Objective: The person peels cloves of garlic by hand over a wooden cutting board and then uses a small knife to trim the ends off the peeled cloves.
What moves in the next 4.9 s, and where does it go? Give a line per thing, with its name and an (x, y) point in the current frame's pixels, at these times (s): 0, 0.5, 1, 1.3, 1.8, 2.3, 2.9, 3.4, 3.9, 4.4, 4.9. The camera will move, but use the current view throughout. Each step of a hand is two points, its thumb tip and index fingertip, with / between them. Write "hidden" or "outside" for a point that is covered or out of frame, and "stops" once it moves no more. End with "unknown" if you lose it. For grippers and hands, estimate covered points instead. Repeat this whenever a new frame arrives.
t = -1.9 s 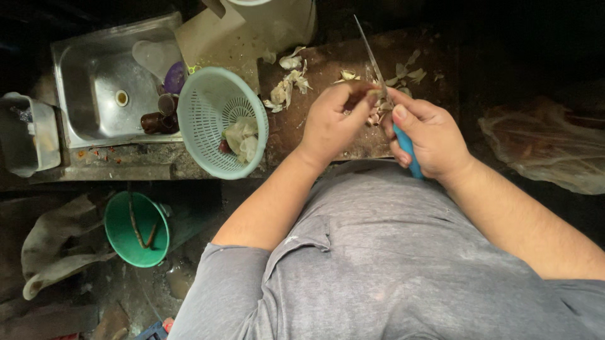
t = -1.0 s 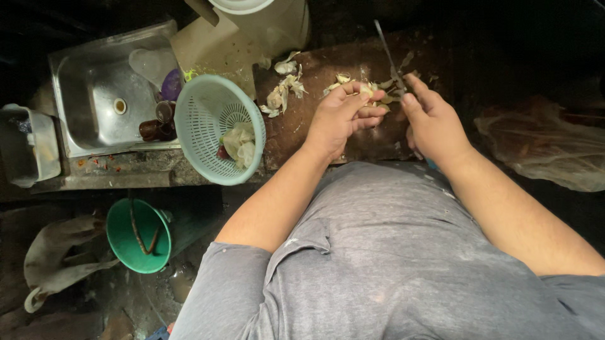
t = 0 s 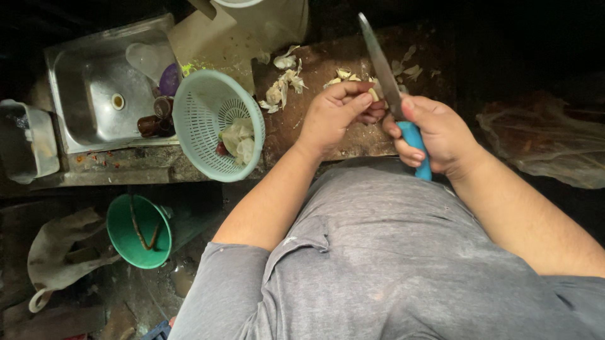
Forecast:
knife with blue handle: (395, 100) (396, 99) (403, 92) (409, 91) (408, 101) (412, 102) (416, 102) (403, 91) (429, 78) (427, 80) (383, 105)
garlic clove: (373, 94) (372, 93) (369, 97) (355, 89) (325, 118) hidden hidden hidden hidden (317, 114) (317, 114)
left hand: (367, 97)/(374, 89) (370, 93)/(378, 83) (365, 100)/(371, 89) (350, 95)/(354, 86) (324, 120)/(329, 112) (344, 104)/(347, 98) (363, 96)/(356, 93) (350, 92)/(350, 89) (355, 117)/(355, 112) (365, 116)/(365, 111) (362, 98)/(370, 91)
right hand: (407, 98)/(383, 108) (406, 98)/(381, 92) (410, 98)/(400, 80) (411, 95)/(404, 80) (405, 98)/(402, 85) (410, 98)/(406, 91) (415, 100)/(409, 91) (405, 102)/(400, 79) (429, 81)/(420, 68) (429, 86)/(420, 72) (388, 125)/(391, 87)

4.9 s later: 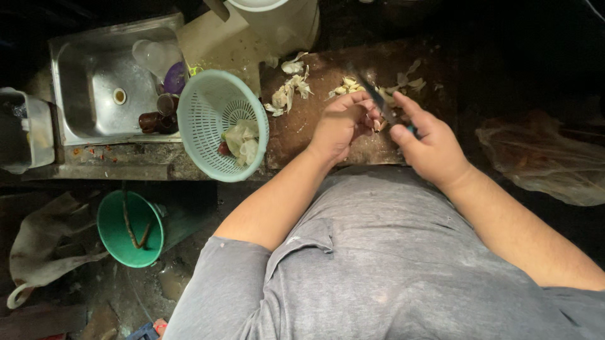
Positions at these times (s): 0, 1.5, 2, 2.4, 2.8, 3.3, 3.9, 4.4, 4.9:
knife with blue handle: (389, 113) (394, 128) (392, 110) (406, 101) (409, 105) (384, 112) (382, 113) (394, 109) (397, 110)
garlic clove: (374, 110) (385, 110) (382, 104) (372, 112) (367, 112) (379, 99) (378, 99) (383, 102) (382, 105)
left hand: (368, 105)/(376, 100) (372, 108)/(378, 103) (379, 109)/(381, 95) (371, 117)/(382, 102) (363, 109)/(375, 93) (376, 109)/(378, 95) stops
right hand: (393, 133)/(397, 96) (397, 128)/(384, 104) (403, 120)/(383, 101) (413, 109)/(401, 91) (409, 113)/(407, 89) (393, 131)/(387, 99) (390, 133)/(380, 104) (403, 119)/(389, 99) (406, 122)/(396, 94)

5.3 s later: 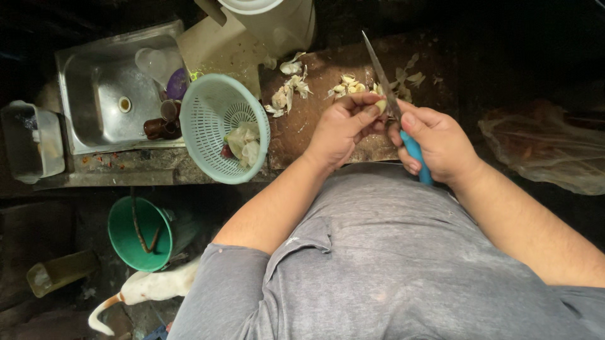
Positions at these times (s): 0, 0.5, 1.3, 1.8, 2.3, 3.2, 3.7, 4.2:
knife with blue handle: (395, 108) (397, 105) (406, 114) (421, 107) (429, 104) (425, 96) (385, 109) (380, 114)
garlic clove: (381, 106) (374, 101) (328, 121) hidden hidden hidden hidden hidden
garlic clove: hidden hidden hidden hidden hidden (365, 104) (378, 98) (379, 98)
left hand: (373, 109)/(378, 98) (371, 102)/(378, 99) (331, 125)/(327, 119) (349, 102)/(344, 101) (348, 102)/(345, 100) (362, 105)/(365, 104) (367, 98)/(373, 86) (369, 101)/(379, 89)
right hand: (406, 115)/(384, 100) (407, 112)/(390, 94) (404, 110)/(401, 105) (421, 100)/(412, 103) (428, 97)/(419, 101) (428, 102)/(423, 88) (390, 130)/(393, 88) (382, 136)/(385, 92)

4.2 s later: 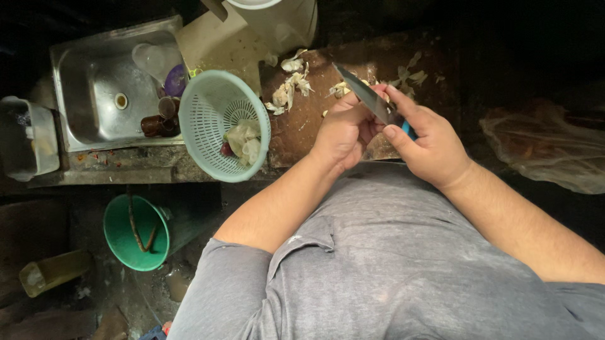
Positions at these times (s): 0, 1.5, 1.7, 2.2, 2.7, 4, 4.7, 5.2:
knife with blue handle: (385, 112) (402, 97) (393, 101) (411, 87) (415, 94) (392, 109) (384, 108) (389, 112)
garlic clove: (383, 96) (382, 92) (386, 95) (379, 105) (375, 95) (380, 101) (378, 104) (375, 109)
left hand: (373, 100)/(382, 88) (369, 89)/(379, 84) (378, 94)/(384, 88) (374, 105)/(384, 81) (367, 99)/(376, 81) (372, 106)/(380, 91) (372, 107)/(374, 98) (367, 109)/(375, 99)
right hand: (386, 134)/(389, 90) (418, 106)/(387, 96) (404, 117)/(388, 94) (421, 98)/(404, 77) (415, 102)/(420, 80) (402, 120)/(388, 100) (394, 126)/(382, 96) (401, 120)/(379, 105)

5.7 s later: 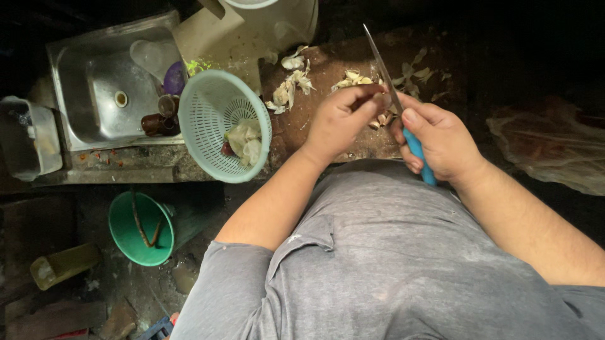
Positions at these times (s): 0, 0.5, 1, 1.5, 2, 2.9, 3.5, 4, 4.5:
knife with blue handle: (397, 105) (414, 93) (422, 101) (423, 104) (426, 101) (385, 110) (384, 115) (399, 103) (400, 101)
garlic clove: (383, 96) (359, 94) (324, 116) hidden hidden hidden hidden hidden hidden
left hand: (378, 102)/(384, 92) (358, 96)/(363, 83) (327, 119)/(323, 111) (344, 100)/(345, 94) (349, 95)/(351, 84) (375, 102)/(377, 93) (375, 109)/(377, 103) (376, 100)/(380, 87) (379, 100)/(385, 92)
right hand: (407, 114)/(389, 94) (417, 103)/(409, 83) (422, 100)/(418, 89) (423, 101)/(414, 108) (426, 103)/(425, 93) (397, 130)/(386, 93) (394, 138)/(381, 105) (409, 115)/(391, 91) (411, 114)/(394, 91)

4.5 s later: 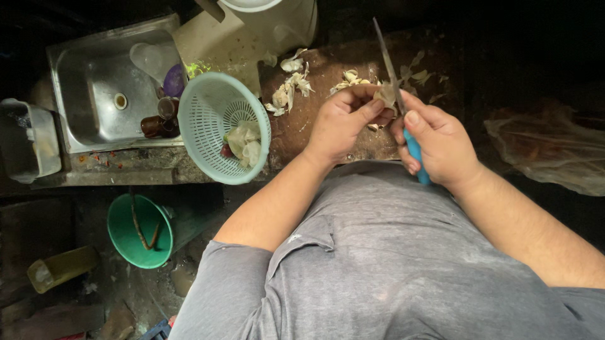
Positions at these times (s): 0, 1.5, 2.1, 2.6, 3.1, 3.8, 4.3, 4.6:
knife with blue handle: (400, 102) (402, 107) (400, 110) (412, 102) (412, 101) (390, 112) (391, 116) (403, 113)
left hand: (378, 101)/(384, 94) (373, 103)/(382, 93) (376, 105)/(385, 91) (372, 102)/(380, 84) (365, 98)/(373, 89) (374, 99)/(380, 90) (373, 100)/(381, 95) (373, 105)/(381, 94)
right hand: (410, 115)/(393, 92) (417, 116)/(387, 100) (410, 124)/(394, 98) (420, 114)/(406, 88) (414, 114)/(407, 86) (397, 137)/(401, 92) (397, 138)/(391, 101) (416, 124)/(394, 102)

